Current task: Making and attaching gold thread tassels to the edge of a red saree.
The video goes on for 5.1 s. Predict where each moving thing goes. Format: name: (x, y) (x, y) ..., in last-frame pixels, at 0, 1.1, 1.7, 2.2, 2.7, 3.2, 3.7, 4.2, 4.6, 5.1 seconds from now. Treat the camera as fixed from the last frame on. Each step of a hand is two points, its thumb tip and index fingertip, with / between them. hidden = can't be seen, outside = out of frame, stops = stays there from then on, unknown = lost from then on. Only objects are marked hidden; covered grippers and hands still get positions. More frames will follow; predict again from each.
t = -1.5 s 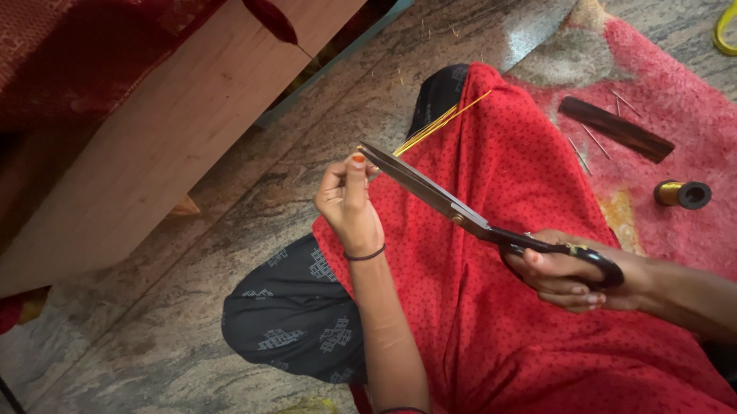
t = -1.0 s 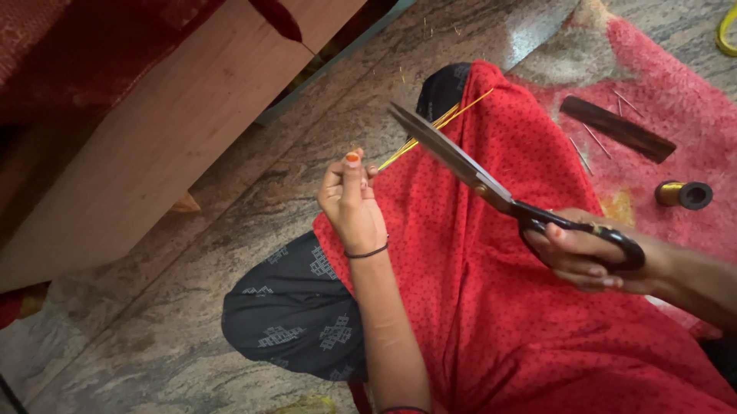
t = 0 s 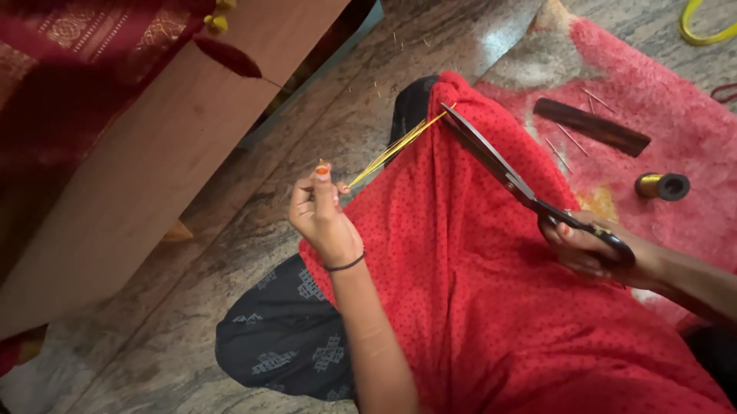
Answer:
black-handled scissors: (532, 201) (483, 170) (465, 150) (474, 141) (470, 167) (483, 185) (498, 216) (483, 300) stops
bundle of gold threads: (387, 154) (365, 129) (362, 129) (357, 123) (343, 144) (344, 166) (282, 165) (296, 180) (294, 210) (26, 141)
left hand: (319, 170)/(328, 181) (292, 117)/(300, 124) (283, 113)/(291, 121) (271, 122)/(280, 123) (267, 154)/(275, 147) (257, 168)/(266, 161) (220, 185)/(229, 180) (248, 180)/(258, 184) (218, 187)/(230, 190) outside
right hand: (565, 228)/(567, 250) (557, 169)/(517, 220) (540, 144)/(483, 205) (552, 133)/(494, 198) (547, 184)/(493, 217) (553, 204)/(517, 227) (541, 259)/(537, 247) (428, 256)/(416, 246) (331, 202)/(317, 197) (174, 87)/(91, 92)

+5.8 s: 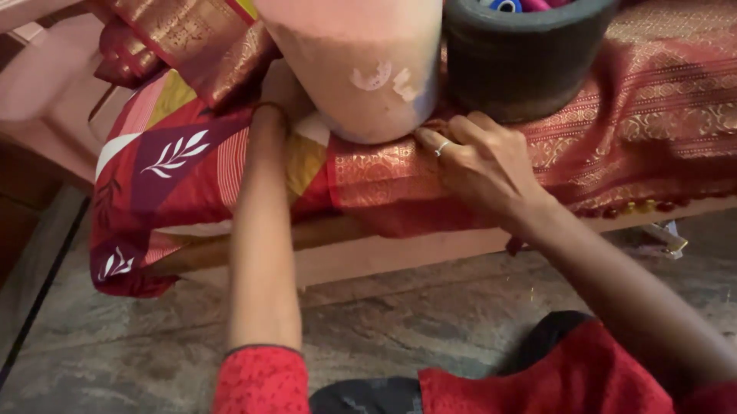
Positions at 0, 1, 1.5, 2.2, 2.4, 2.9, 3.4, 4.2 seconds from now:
maroon thread bundle: (515, 244) (515, 244) (515, 244) (515, 244) (515, 244) (515, 244) (515, 244) (488, 262)
red saree with gold border: (599, 138) (599, 138) (599, 138) (599, 138) (599, 138) (599, 138) (599, 138) (500, 176)
left hand: (327, 79)/(322, 71) (369, 374)/(358, 372) (326, 399)/(325, 393) outside outside outside (339, 336)/(330, 315) (474, 227)/(479, 233)
right hand: (445, 156)/(421, 132) (535, 332)/(544, 308) (546, 307)/(546, 304) (570, 345)/(571, 338) (563, 368)/(583, 349) (575, 326)/(590, 333) (572, 330)/(581, 320) (515, 386)/(515, 376)

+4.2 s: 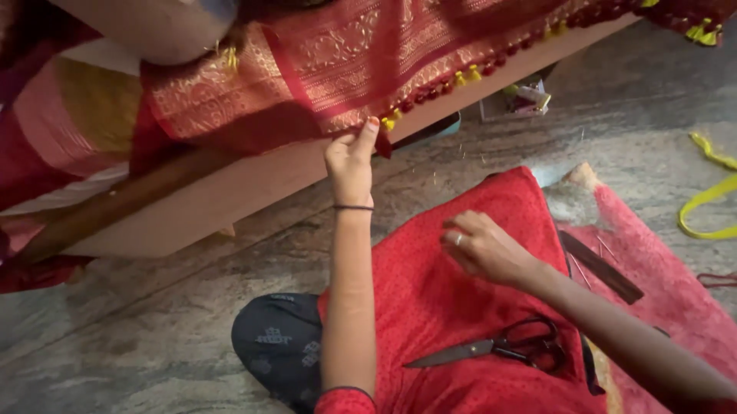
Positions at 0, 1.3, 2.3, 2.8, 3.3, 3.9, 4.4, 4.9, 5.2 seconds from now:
short gold thread strand: hidden hidden hidden hidden hidden (596, 346) (539, 283) hidden hidden
maroon thread bundle: (383, 144) hidden hidden hidden (398, 154) (393, 155) (389, 156) (388, 155) (391, 162)
red saree with gold border: (374, 58) (437, 12) outside (441, 17) (419, 40) (405, 48) (400, 53) (395, 64) (403, 54)
left hand: (372, 120)/(379, 125) (387, 123)/(394, 129) (406, 141)/(399, 137) (398, 125)/(397, 126) (385, 138)/(384, 135) (382, 139)/(380, 134) (379, 141)/(377, 136) (380, 139)/(379, 134) (382, 142)/(392, 136)
right hand: (448, 249)/(446, 241) (395, 139)/(392, 143) (292, 53)/(285, 46) (713, 401)/(679, 354) outside (624, 293)/(596, 309) (611, 238)/(602, 215) unknown

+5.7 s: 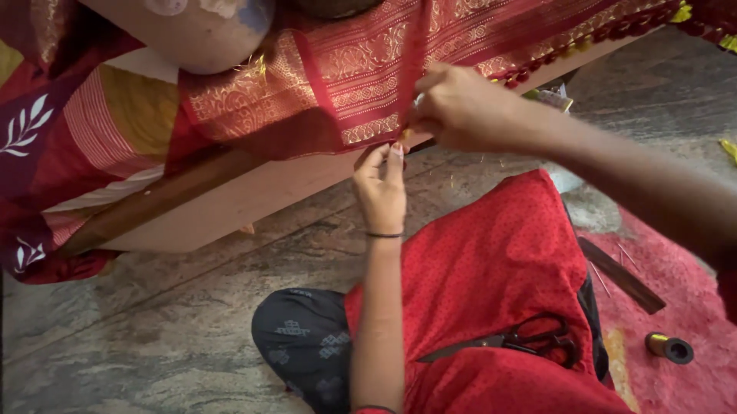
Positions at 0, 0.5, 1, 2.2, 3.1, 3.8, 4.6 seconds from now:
short gold thread strand: hidden (287, 72) hidden hidden hidden hidden (387, 140)
maroon thread bundle: (407, 165) (409, 165) (411, 164) (411, 167) hidden hidden (420, 153)
red saree with gold border: (426, 48) (438, 38) (434, 53) (424, 62) (437, 45) (431, 53) (432, 54)
left hand: (397, 147)/(404, 146) (401, 149)/(396, 148) (401, 148)/(408, 142) (401, 147)/(405, 143) (409, 147)/(407, 142) (414, 134)/(408, 132) (409, 136)/(412, 142)
right hand: (413, 131)/(406, 128) (370, 136)/(372, 128) (421, 145)/(408, 136) (415, 141)/(409, 132) (390, 140)/(388, 136) (437, 140)/(418, 125) (425, 120)/(427, 118)

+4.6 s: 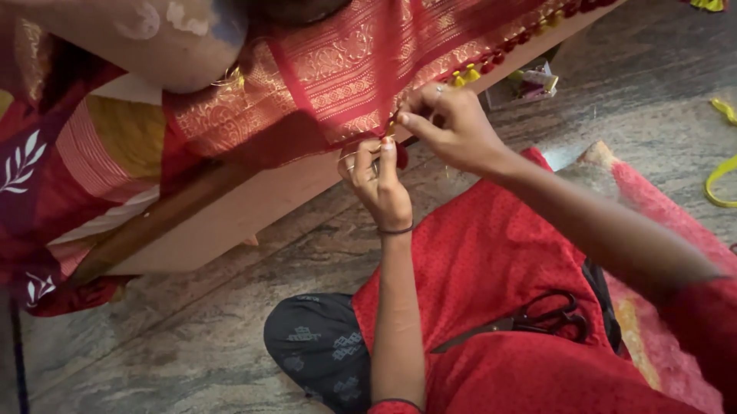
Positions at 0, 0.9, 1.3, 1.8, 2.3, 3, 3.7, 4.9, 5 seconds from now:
short gold thread strand: (366, 148) (362, 147) hidden hidden hidden hidden hidden (387, 145) (385, 145)
maroon thread bundle: (401, 156) (399, 162) (395, 165) (391, 170) (399, 170) hidden hidden (398, 162) (395, 164)
left hand: (388, 141)/(392, 147) (390, 146)/(394, 150) (391, 158)/(386, 141) (376, 156)/(379, 152) (387, 159)/(380, 154) (383, 153)/(383, 152) (398, 155)/(399, 150) (379, 152)/(377, 152) (370, 151)/(371, 151)
right hand: (400, 124)/(402, 121) (397, 137)/(395, 142) (393, 135)/(390, 138) (395, 165)/(394, 161) (400, 156)/(394, 144) (403, 153)/(401, 146) (415, 149)/(416, 145) (407, 152)/(407, 149) (411, 146)/(412, 145)

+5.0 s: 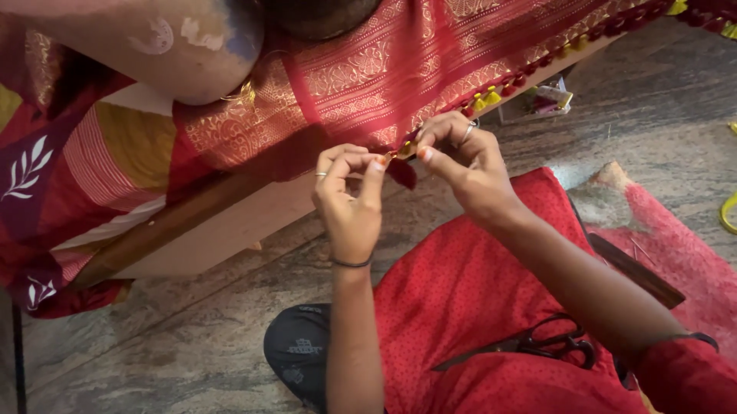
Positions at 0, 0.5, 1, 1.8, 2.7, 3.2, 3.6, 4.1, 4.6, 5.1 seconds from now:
black-handled scissors: (514, 344) (514, 344) (514, 344) (523, 339) (537, 264) (505, 219) (505, 218) (537, 182) (537, 146) (506, 141)
short gold thread strand: (393, 154) (396, 152) (392, 134) hidden (382, 161) (379, 161) hidden hidden hidden hidden
maroon thread bundle: (402, 174) (408, 169) (415, 163) (398, 150) (398, 167) (400, 176) (397, 158) (402, 165) (401, 186) (399, 188)
red saree with gold border: (420, 71) (421, 70) (414, 70) (374, 85) (376, 88) (373, 86) (373, 83) (404, 79) (399, 72) (392, 80)
left hand: (378, 159)/(379, 160) (375, 159)/(374, 157) (391, 145)/(404, 160) (407, 157)/(386, 157) (372, 167)/(376, 166) (374, 170)/(376, 170) (377, 168)/(378, 167) (393, 153)/(402, 153) (393, 164)/(406, 160) (390, 170)/(404, 166)
right hand: (419, 157)/(420, 156) (420, 154)/(422, 149) (415, 127)/(412, 129) (574, 363)/(550, 353) (562, 313)/(566, 303) (525, 263)/(540, 260) (523, 260)/(540, 260) (556, 222)/(571, 220) (569, 185)/(549, 134) (538, 172)/(550, 140)

